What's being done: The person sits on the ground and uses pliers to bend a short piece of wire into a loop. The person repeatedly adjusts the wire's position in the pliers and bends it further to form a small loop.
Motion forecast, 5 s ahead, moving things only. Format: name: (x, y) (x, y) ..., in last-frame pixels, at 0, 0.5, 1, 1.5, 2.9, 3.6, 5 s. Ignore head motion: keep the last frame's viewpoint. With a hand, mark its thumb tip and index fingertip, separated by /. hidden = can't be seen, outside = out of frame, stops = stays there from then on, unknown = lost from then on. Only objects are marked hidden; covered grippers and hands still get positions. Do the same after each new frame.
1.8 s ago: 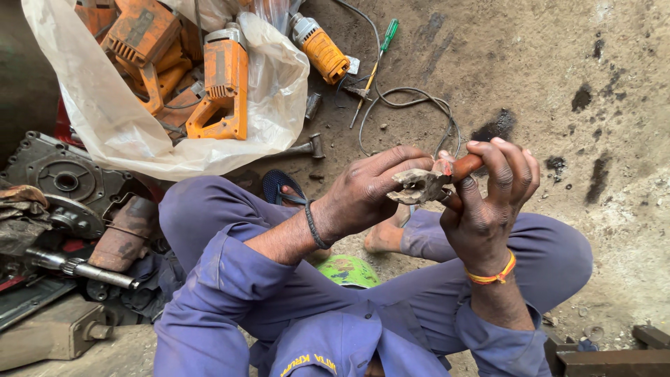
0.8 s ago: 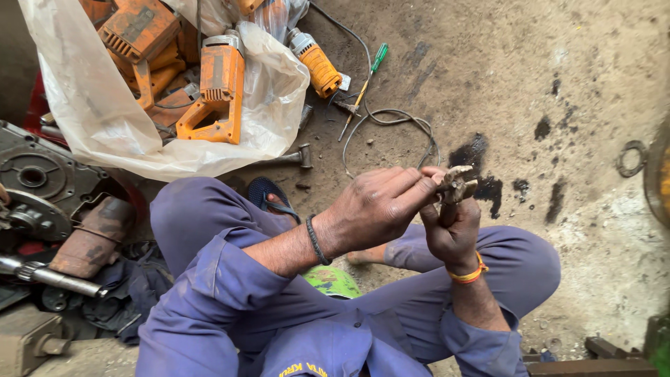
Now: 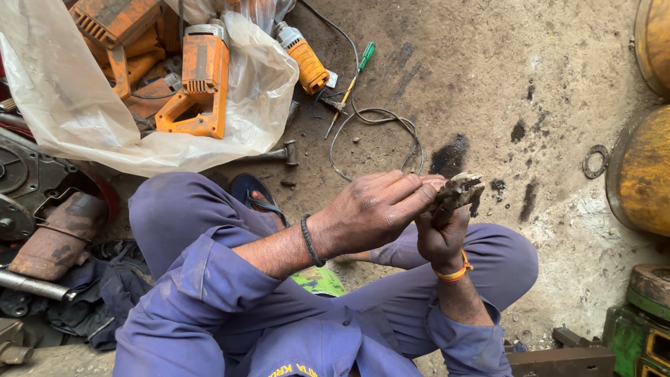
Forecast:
pliers with red-brown handles: (453, 196) (455, 196) (452, 168) (503, 179) (433, 180) (429, 181) (437, 178)
dark insulated wire: (437, 188) (438, 192) (438, 162) (417, 145) (402, 175) (403, 174) (426, 167)
left hand: (414, 208)/(439, 183) (415, 205)/(444, 182) (426, 183)/(434, 162) (417, 166)/(417, 156) (409, 179)/(418, 167) (401, 178)/(412, 164) (425, 184)/(423, 171)
right hand: (416, 201)/(421, 186) (423, 196)/(420, 187) (429, 185)/(431, 171) (474, 192)/(474, 176) (442, 194)/(445, 155) (437, 197)/(443, 172) (427, 195)/(432, 171)

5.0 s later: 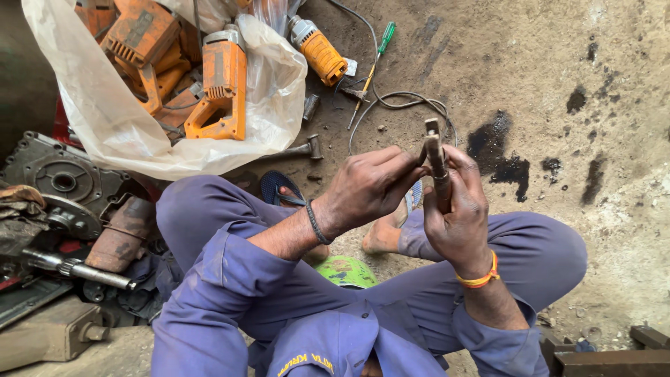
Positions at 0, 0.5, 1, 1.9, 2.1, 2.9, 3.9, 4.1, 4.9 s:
pliers with red-brown handles: (438, 168) (434, 173) (429, 174) (428, 179) (429, 181) (439, 192) (463, 162) (495, 175) (446, 169)
dark insulated wire: (422, 157) (406, 165) hidden hidden hidden hidden (411, 175) (411, 165) hidden
left hand: (422, 176)/(419, 162) (411, 182)/(426, 167) (410, 171)/(427, 160) (413, 185)/(434, 160) (410, 184)/(434, 162) (422, 200)/(440, 173) (422, 185)/(430, 170) (419, 178)/(423, 168) (408, 176)/(424, 161)
right hand: (429, 187)/(431, 161) (438, 186)/(448, 178) (435, 186)/(449, 178) (432, 187)/(444, 175) (436, 191)/(450, 179) (443, 199)/(456, 188) (446, 172)/(445, 163) (494, 171)/(483, 158) (443, 167)/(447, 139)

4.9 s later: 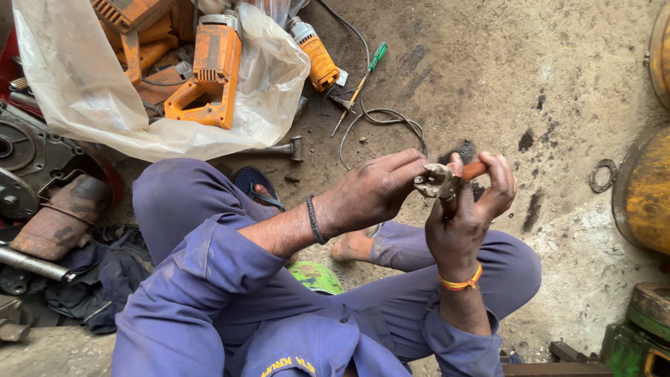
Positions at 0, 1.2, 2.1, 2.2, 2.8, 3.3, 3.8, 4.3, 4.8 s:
pliers with red-brown handles: (448, 182) (436, 185) (431, 202) (430, 203) (428, 192) (430, 192) (426, 197) (419, 201) (438, 182)
left hand: (414, 184)/(434, 172) (420, 197)/(443, 174) (414, 216)/(440, 185) (414, 213)/(441, 185) (407, 201)/(436, 176) (404, 204)/(431, 177) (404, 207)/(434, 183) (403, 198)/(433, 184) (423, 187)/(432, 175)
right hand: (445, 180)/(452, 155) (438, 182)/(458, 161) (424, 213)/(443, 185) (430, 210)/(440, 184) (436, 188)/(446, 155) (424, 197)/(448, 159) (425, 201)/(441, 175) (428, 206)/(437, 203) (420, 194)/(418, 175)

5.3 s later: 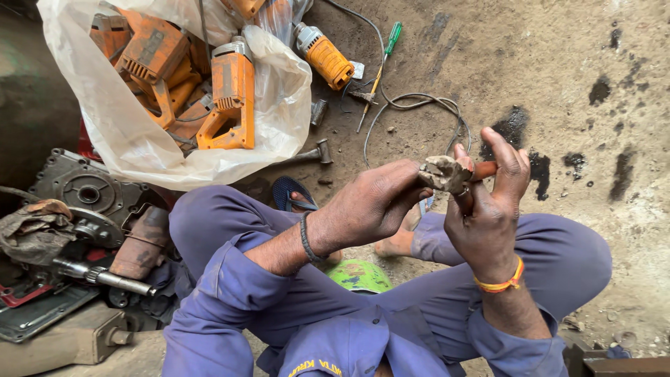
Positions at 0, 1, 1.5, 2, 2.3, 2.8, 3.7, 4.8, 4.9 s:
pliers with red-brown handles: (457, 177) (435, 200) (431, 199) (441, 194) (449, 187) (479, 165) (434, 157) (416, 179) (416, 178)
dark insulated wire: (424, 179) hidden hidden (421, 176) (430, 174) (427, 166) (385, 135) hidden hidden
left hand: (423, 196)/(432, 179) (417, 203)/(435, 180) (412, 195)/(433, 177) (418, 198)/(425, 186) (420, 199)/(424, 185) (426, 189)/(423, 178) (399, 150)/(402, 144) (407, 181)/(424, 159) (405, 180)/(423, 160)
right hand: (451, 184)/(453, 149) (439, 202)/(439, 159) (440, 210)/(446, 198) (411, 225)/(431, 206) (418, 218)/(422, 211) (445, 194)/(445, 167) (436, 203)/(431, 164) (420, 195)/(429, 167) (420, 195)/(429, 167)

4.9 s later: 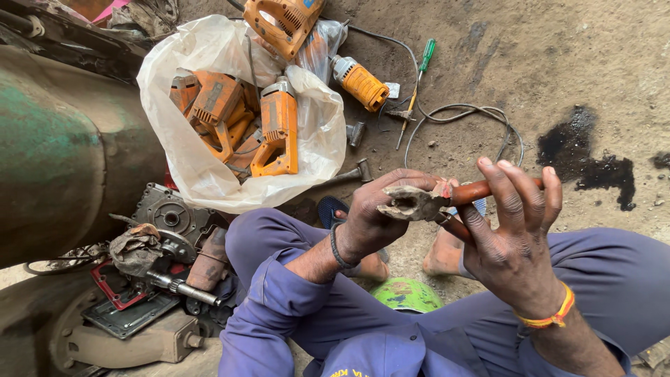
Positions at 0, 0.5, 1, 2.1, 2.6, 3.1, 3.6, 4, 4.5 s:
left hand: (427, 206)/(440, 186) (427, 203)/(439, 194) (420, 207)/(436, 191) (407, 208)/(432, 192) (413, 209)/(435, 197) (419, 211)/(440, 199) (427, 203)/(443, 186) (438, 212)/(453, 181) (429, 215)/(442, 188)
right hand: (447, 219)/(453, 191) (454, 223)/(469, 196) (454, 218)/(456, 184) (476, 215)/(454, 182) (463, 212)/(451, 184) (475, 218)/(461, 201) (471, 221)/(466, 190) (464, 219)/(472, 189) (451, 224)/(466, 198)

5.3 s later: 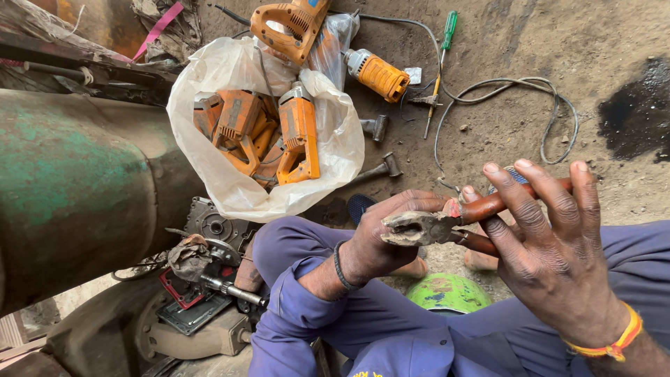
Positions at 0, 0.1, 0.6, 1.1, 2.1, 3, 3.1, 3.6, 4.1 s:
pliers with red-brown handles: (449, 223) (448, 223) (449, 227) (455, 225) (469, 229) (519, 187) (508, 191) (488, 212) (491, 211)
dark insulated wire: hidden hidden hidden hidden hidden (442, 194) (436, 197) (414, 184) (405, 180)
left hand: (441, 250)/(452, 207) (439, 260)/(449, 210) (435, 267)/(446, 211) (430, 253)/(450, 213) (441, 249)/(451, 226) (426, 220)/(437, 201) (420, 219)/(433, 204) (400, 207)/(404, 193) (398, 206)/(392, 187)
right hand: (462, 249)/(473, 196) (462, 248)/(474, 196) (466, 245)/(477, 199) (475, 241)/(489, 208) (482, 236)/(483, 210) (493, 268)/(468, 217) (490, 275)/(461, 221) (471, 273)/(444, 230) (478, 263)/(449, 226)

